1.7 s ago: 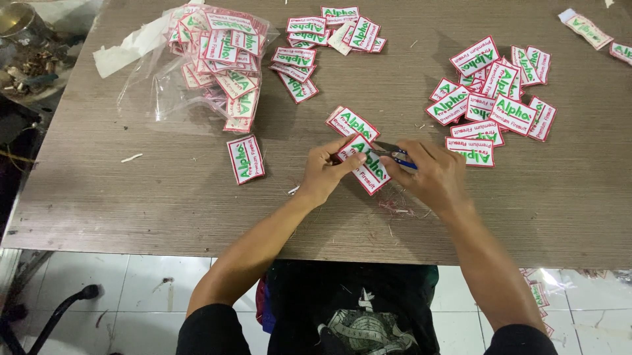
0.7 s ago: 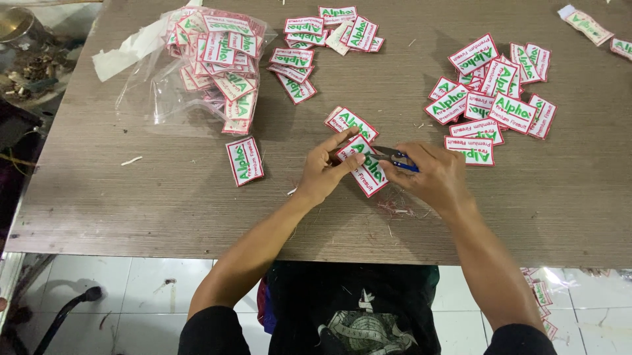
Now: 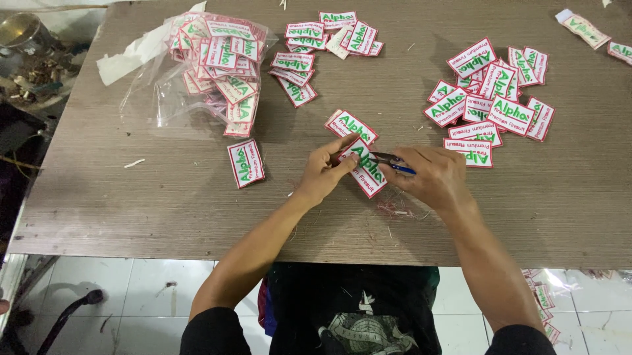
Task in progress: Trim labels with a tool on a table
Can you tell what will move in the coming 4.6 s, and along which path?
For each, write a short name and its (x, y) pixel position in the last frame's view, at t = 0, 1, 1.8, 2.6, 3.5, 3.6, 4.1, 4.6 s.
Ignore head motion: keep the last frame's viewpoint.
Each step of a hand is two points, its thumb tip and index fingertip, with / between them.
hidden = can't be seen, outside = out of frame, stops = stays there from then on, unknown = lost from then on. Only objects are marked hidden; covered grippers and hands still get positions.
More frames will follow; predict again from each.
red-bordered Alpha label: (363, 168) (362, 170) (369, 179) (364, 169) (365, 169) (368, 165) (373, 156) (369, 170)
blue thread snips: (392, 163) (394, 163) (390, 170) (401, 152) (399, 161) (395, 162) (400, 155) (396, 163)
left hand: (363, 158)/(361, 134) (364, 157)/(360, 134) (365, 168)/(362, 130) (365, 158)/(363, 144) (361, 160)/(357, 141) (358, 150)/(357, 145) (356, 150)/(354, 143) (368, 168)/(362, 147)
right hand: (381, 162)/(396, 155) (382, 161)/(394, 157) (381, 170)/(381, 158) (389, 155)/(397, 145) (377, 171)/(388, 153) (379, 166)/(385, 160) stops

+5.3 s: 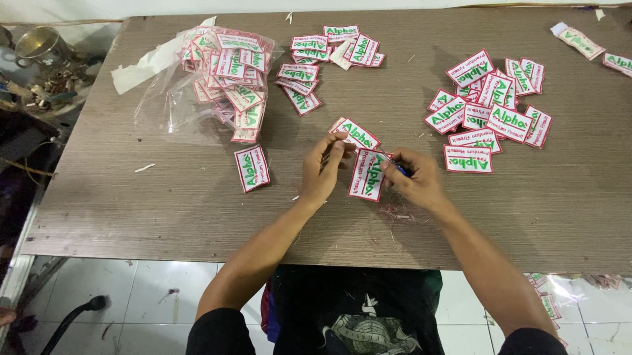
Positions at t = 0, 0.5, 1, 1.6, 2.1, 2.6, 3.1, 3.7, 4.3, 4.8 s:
red-bordered Alpha label: (369, 175) (371, 173) (367, 179) (367, 174) (366, 173) (363, 170) (363, 172) (363, 165) (361, 159) (360, 164)
blue thread snips: (399, 168) (401, 166) (396, 164) (394, 162) (395, 160) (387, 160) (381, 166) (401, 155) (400, 155) (389, 161)
left hand: (340, 142)/(348, 136) (368, 162)/(366, 155) (365, 162)/(369, 152) (364, 160)/(365, 157) (357, 163)/(363, 160) (357, 156)/(359, 158) (356, 157)/(357, 157) (333, 138)/(339, 142) (360, 156)/(350, 127) (358, 160)/(351, 128)
right hand: (381, 164)/(382, 168) (384, 163)/(385, 167) (381, 162)/(384, 170) (379, 160)/(379, 164) (380, 156)/(378, 158) (378, 163)/(392, 152) (372, 168)/(390, 162) (383, 157)/(389, 163) (387, 158)/(393, 148) (379, 162)/(390, 153)

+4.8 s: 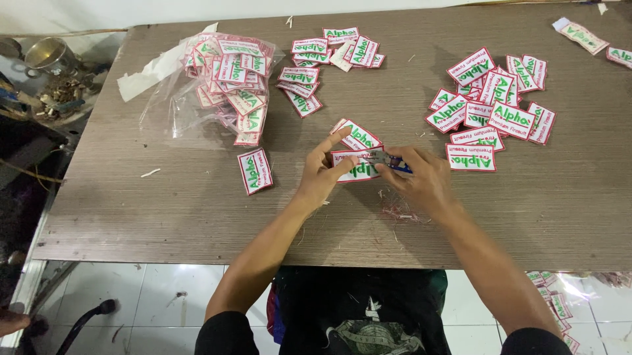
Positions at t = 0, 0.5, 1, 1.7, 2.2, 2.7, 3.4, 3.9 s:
red-bordered Alpha label: (358, 165) (359, 168) (360, 168) (370, 161) (355, 161) (342, 155) stops
blue thread snips: (388, 161) (390, 165) (390, 164) (408, 155) (398, 154) (391, 158) (386, 163) (387, 164)
left hand: (357, 161)/(350, 129) (359, 163)/(352, 129) (360, 162)/(353, 130) (307, 133)/(295, 111) (370, 170)/(363, 169) (362, 155)/(353, 153) stops
right hand: (378, 163)/(388, 153) (379, 164)/(388, 159) (377, 165)/(387, 155) (389, 154)/(392, 160) (382, 153)/(381, 174) (382, 157)/(389, 148) (374, 163)/(388, 158) (373, 164)/(387, 161)

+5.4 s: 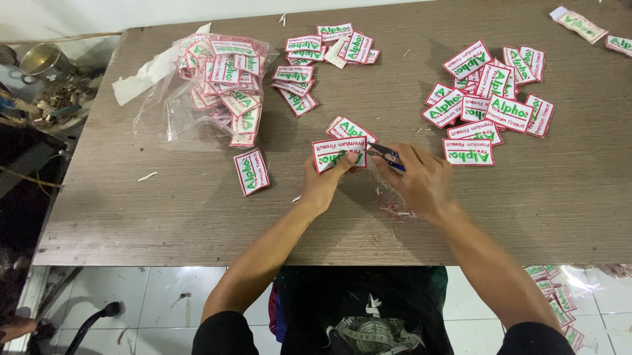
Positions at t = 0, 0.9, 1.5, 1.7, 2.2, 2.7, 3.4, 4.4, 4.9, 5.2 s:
red-bordered Alpha label: (340, 154) (343, 159) (343, 155) (346, 156) (343, 154) (344, 155) (344, 158) (346, 156) (353, 163) (362, 156)
blue thread snips: (386, 156) (396, 159) (391, 164) (387, 165) (391, 157) (391, 159) (390, 161) (394, 164) (393, 163) (401, 159)
left hand: (360, 152)/(352, 148) (363, 161)/(356, 151) (360, 159)/(352, 148) (361, 161)/(355, 151) (359, 159)/(352, 150) (361, 161)/(353, 151) (364, 161)/(355, 154) (362, 162)/(355, 153) (375, 170)/(367, 161) (301, 127)/(317, 124)
right hand: (374, 157)/(390, 151) (378, 162)/(392, 155) (378, 163)/(393, 160) (376, 164)/(392, 161) (377, 159)/(394, 152) (375, 161)/(393, 154) (376, 162)/(394, 156) (379, 163)/(392, 161) (372, 163)/(377, 153) (381, 157)/(383, 160)

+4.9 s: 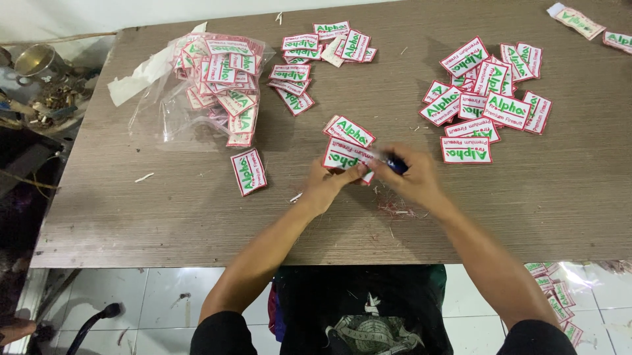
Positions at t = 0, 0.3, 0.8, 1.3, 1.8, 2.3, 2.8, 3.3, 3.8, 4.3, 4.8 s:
red-bordered Alpha label: (350, 161) (359, 154) (369, 154) (372, 155) (371, 156) (372, 161) (372, 158) (374, 167) (371, 160) stops
blue thread snips: (390, 161) (398, 157) (380, 153) (375, 155) (375, 156) (374, 161) (380, 156) stops
left hand: (371, 168)/(364, 158) (297, 125)/(313, 122) (358, 150)/(359, 142) (353, 149)/(355, 144) (351, 150)/(355, 147) (358, 153)/(362, 150) stops

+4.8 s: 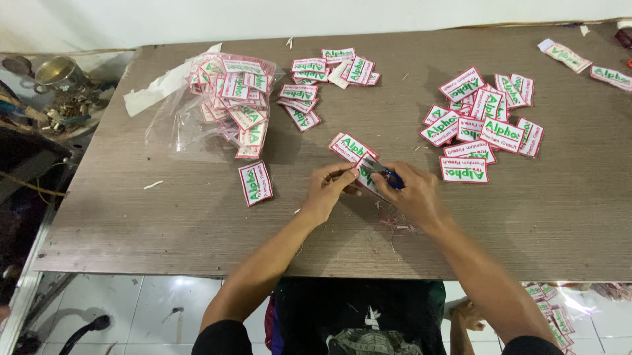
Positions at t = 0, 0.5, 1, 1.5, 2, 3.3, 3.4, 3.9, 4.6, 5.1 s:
red-bordered Alpha label: (374, 177) (373, 177) (375, 177) (370, 176) (364, 170) (356, 166) (357, 166) (356, 166) (374, 163) (349, 154)
blue thread snips: (384, 173) (385, 174) (393, 166) (396, 165) (394, 170) (389, 172) (391, 172) (391, 176) (404, 159) (385, 169)
left hand: (358, 170)/(360, 165) (355, 170)/(358, 164) (357, 170)/(361, 163) (374, 189)/(371, 177) (371, 177)/(369, 172) (360, 171)/(350, 148) (359, 171)/(349, 147) (358, 170)/(351, 151) (383, 209)/(380, 200) (352, 168)/(353, 169)
right hand: (372, 173)/(384, 170) (369, 174)/(382, 170) (381, 167)/(391, 164) (382, 165)/(382, 168) (380, 167)/(380, 171) (374, 171)/(382, 168) (377, 172)/(387, 167) (373, 174)/(381, 171) (376, 159)/(385, 169) (377, 172)/(383, 162)

